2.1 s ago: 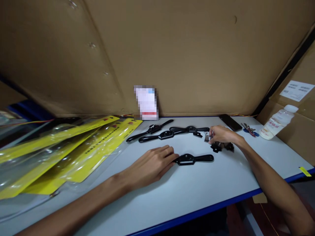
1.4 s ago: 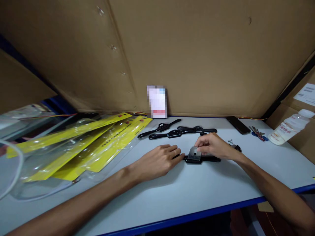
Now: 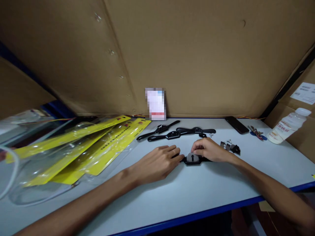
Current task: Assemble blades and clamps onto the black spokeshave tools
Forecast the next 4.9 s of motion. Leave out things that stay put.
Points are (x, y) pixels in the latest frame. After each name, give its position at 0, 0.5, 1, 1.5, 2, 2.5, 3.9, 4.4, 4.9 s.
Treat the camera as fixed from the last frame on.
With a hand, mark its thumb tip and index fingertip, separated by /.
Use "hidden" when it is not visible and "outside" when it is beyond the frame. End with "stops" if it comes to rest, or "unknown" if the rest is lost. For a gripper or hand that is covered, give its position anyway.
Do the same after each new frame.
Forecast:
black clamp plate: (202, 135) (202, 135) (202, 135) (202, 135) (202, 135) (202, 135) (191, 158) stops
right hand: (195, 152)/(192, 156) (213, 126)/(212, 131) (211, 132)/(212, 133) (216, 128)/(215, 130) (218, 137)/(213, 137) (216, 135)/(213, 136) (194, 156)/(195, 158) (218, 140)/(215, 140) (217, 140)/(211, 140)

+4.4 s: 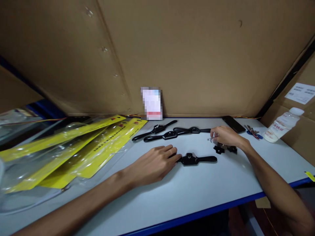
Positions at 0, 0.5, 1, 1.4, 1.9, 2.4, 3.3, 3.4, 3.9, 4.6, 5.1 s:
small silver thumbscrew: hidden hidden hidden (204, 147) (202, 148) (195, 146) (190, 154) (189, 154) (190, 152) (189, 154) (190, 155)
left hand: (176, 160)/(179, 159) (178, 161)/(181, 158) (175, 162)/(188, 158) (173, 164)/(189, 160) (177, 165)/(190, 159) (178, 165)/(188, 159) (176, 160)/(183, 158) (178, 161)/(181, 160) (178, 161)/(178, 163) stops
right hand: (216, 139)/(213, 139) (214, 139)/(208, 140) (213, 139)/(208, 140) (209, 144)/(207, 150) (206, 146)/(204, 151) (199, 147)/(194, 148) (194, 153)/(192, 158) (193, 152)/(191, 158) (191, 153)/(189, 156) (192, 150)/(186, 152) (189, 155)/(194, 159)

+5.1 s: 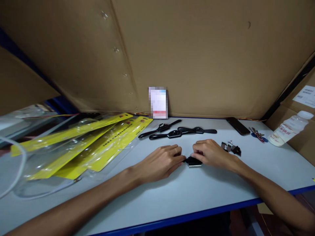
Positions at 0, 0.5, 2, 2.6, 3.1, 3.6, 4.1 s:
right hand: (192, 155)/(198, 159) (196, 155)/(192, 149) (197, 152)/(192, 149) (193, 151)/(202, 158) (192, 156)/(200, 161) (194, 158)/(196, 158) (195, 154)/(191, 150)

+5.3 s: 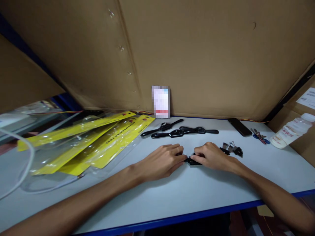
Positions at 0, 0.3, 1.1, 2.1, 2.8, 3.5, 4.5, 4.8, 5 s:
right hand: (192, 156)/(202, 162) (196, 154)/(195, 151) (198, 157)/(194, 151) (194, 153)/(199, 161) (194, 156)/(199, 161) (194, 154)/(198, 160) (196, 152)/(199, 152) (194, 149)/(205, 155) (196, 156)/(197, 158)

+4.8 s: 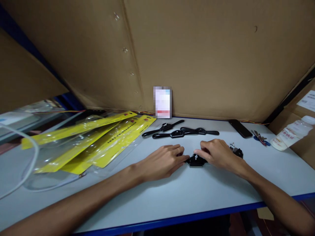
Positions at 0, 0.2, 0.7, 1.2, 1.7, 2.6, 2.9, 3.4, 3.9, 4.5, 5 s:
right hand: (195, 150)/(206, 156) (197, 157)/(197, 159) (199, 156)/(196, 153) (200, 154)/(196, 155) (199, 157)/(194, 163) (202, 157)/(193, 158) (196, 149)/(206, 155) (200, 155)/(195, 154) (196, 158)/(198, 160) (201, 158)/(193, 164) (199, 151)/(200, 151)

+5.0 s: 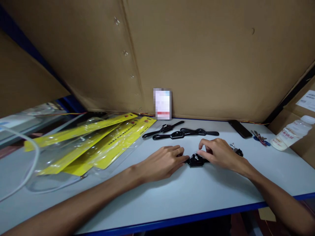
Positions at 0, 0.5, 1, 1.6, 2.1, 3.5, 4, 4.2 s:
right hand: (199, 152)/(199, 152) (203, 159)/(194, 164) (202, 158)/(193, 161) (199, 157)/(195, 157) (196, 151)/(201, 152) (203, 151)/(201, 154) (202, 159)/(194, 165) (203, 155)/(195, 158)

